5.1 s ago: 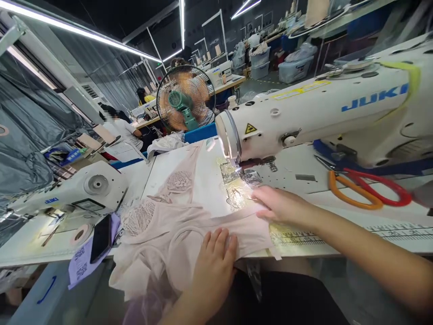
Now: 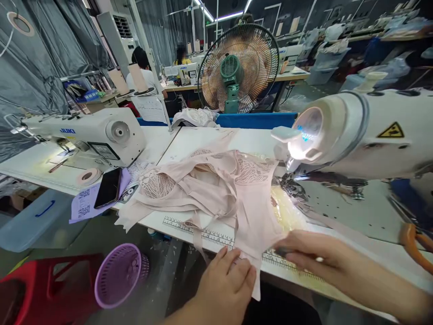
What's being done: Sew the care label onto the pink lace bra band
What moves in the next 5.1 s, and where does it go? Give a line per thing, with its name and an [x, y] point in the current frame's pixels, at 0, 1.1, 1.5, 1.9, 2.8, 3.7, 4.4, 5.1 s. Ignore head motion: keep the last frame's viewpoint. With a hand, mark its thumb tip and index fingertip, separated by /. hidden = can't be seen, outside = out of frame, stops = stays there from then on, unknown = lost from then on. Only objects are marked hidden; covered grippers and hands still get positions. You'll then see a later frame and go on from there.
small gray metal blade: [281, 251] [240, 239] [239, 239] [240, 237] [240, 240] [242, 239] stops
left hand: [249, 286]/[255, 270] [246, 288]/[247, 265] [242, 272]/[246, 265] [244, 269]/[246, 265] [244, 268]/[247, 263] [242, 272]/[246, 264] [240, 270]/[246, 263] [237, 271]/[247, 263]
right hand: [274, 253]/[264, 255] [242, 238]/[245, 243] [242, 235]/[246, 243] [243, 233]/[247, 242] [244, 236]/[245, 245] [248, 237]/[251, 245] stops

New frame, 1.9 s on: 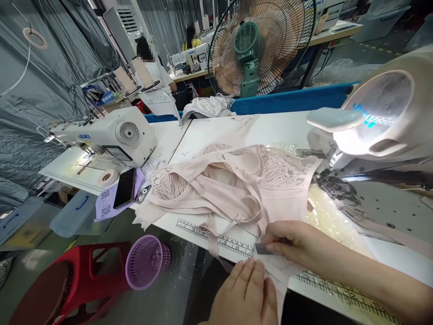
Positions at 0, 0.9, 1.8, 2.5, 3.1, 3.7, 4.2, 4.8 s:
pink lace bra: [247, 190] [251, 188] [255, 189] [256, 189] [259, 189] [259, 189] [264, 188] [264, 190]
small gray metal blade: [263, 248] [262, 252] [265, 251] [265, 253] [265, 253] [268, 239] [264, 226] [268, 247]
left hand: [270, 289]/[273, 283] [270, 289]/[274, 281] [267, 292]/[272, 280] [265, 289]/[272, 280] [261, 290]/[273, 280] [266, 297]/[273, 285] [259, 256]/[266, 258] [255, 257]/[262, 260]
right hand: [267, 244]/[272, 254] [268, 247]/[270, 257] [273, 248]/[278, 259] [276, 251]/[277, 259] [276, 251]/[278, 260] [275, 240]/[277, 242] [276, 233]/[272, 231] [282, 248]/[273, 249]

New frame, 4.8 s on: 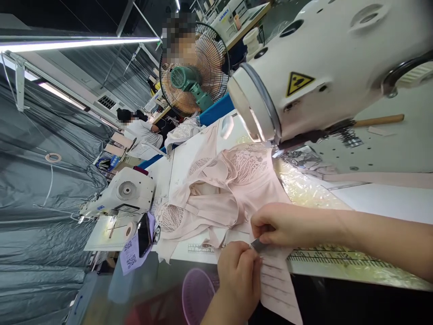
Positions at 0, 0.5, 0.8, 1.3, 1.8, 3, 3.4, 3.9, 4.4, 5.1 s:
pink lace bra: [238, 191] [239, 191] [240, 190] [240, 190] [241, 191] [224, 205] [223, 201] [227, 200] [228, 198] [229, 202]
small gray metal blade: [258, 244] [262, 251] [263, 251] [264, 254] [262, 249] hidden [354, 236] stops
left hand: [252, 259]/[259, 259] [254, 260]/[260, 259] [255, 260]/[261, 260] [254, 263]/[263, 264] [254, 261]/[262, 263] [243, 236]/[251, 246] [246, 240]/[252, 247] [251, 245]/[253, 245] stops
right hand: [266, 240]/[261, 245] [268, 245]/[266, 252] [269, 244]/[268, 253] [272, 244]/[273, 255] [270, 242]/[271, 249] unknown

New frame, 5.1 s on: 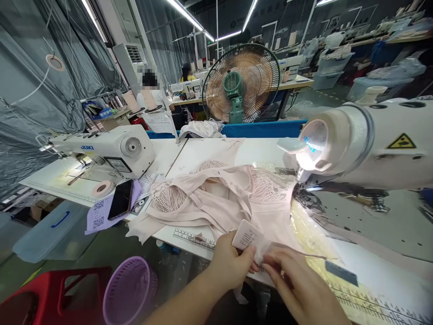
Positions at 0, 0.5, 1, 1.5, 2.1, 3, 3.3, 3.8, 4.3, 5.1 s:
left hand: [256, 248]/[254, 248] [254, 247]/[253, 249] [258, 251]/[262, 253] [256, 252]/[260, 256] [255, 250]/[262, 248] [257, 250]/[261, 252] [259, 244]/[253, 254] [256, 238]/[249, 251] [257, 238]/[249, 258] [255, 238]/[245, 250]
right hand: [271, 266]/[266, 264] [279, 262]/[281, 271] [294, 276]/[297, 292] [265, 270]/[285, 300] [276, 260]/[287, 265] [301, 245]/[302, 252] [266, 258]/[262, 259] [262, 255]/[257, 258] [258, 244]/[258, 253] [262, 245]/[260, 249]

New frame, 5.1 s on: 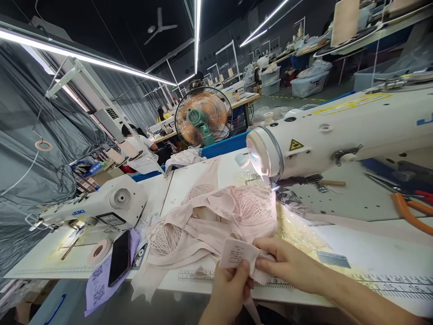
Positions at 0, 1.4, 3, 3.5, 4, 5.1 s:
pink lace bra: [233, 220] [233, 219] [235, 229] [239, 231] [237, 229] [234, 228]
left hand: [245, 256]/[248, 273] [245, 267]/[250, 274] [244, 280]/[250, 285] [278, 294]/[273, 286] [278, 296]/[280, 309] [250, 265]/[252, 277]
right hand: [254, 262]/[254, 267] [260, 263]/[260, 266] [270, 283]/[260, 287] unknown

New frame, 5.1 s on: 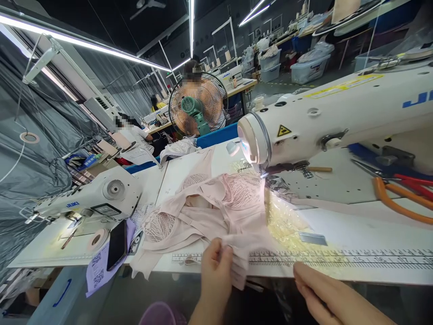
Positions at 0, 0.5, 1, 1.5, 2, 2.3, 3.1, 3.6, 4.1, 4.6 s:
left hand: [236, 247]/[238, 258] [242, 251]/[246, 261] [244, 261]/[240, 244] [246, 269]/[250, 267] [251, 269]/[259, 272] [250, 268]/[255, 270] [252, 266]/[252, 265] [257, 282]/[256, 263] [249, 266]/[244, 262] [251, 268]/[246, 264]
right hand: [297, 291]/[303, 307] [271, 270]/[273, 286] [265, 260]/[255, 255] [269, 266]/[254, 260] [261, 258]/[258, 263] [259, 250]/[256, 257] [261, 262]/[273, 282] [262, 261]/[272, 281] [267, 246]/[257, 247] [269, 265]/[259, 276]

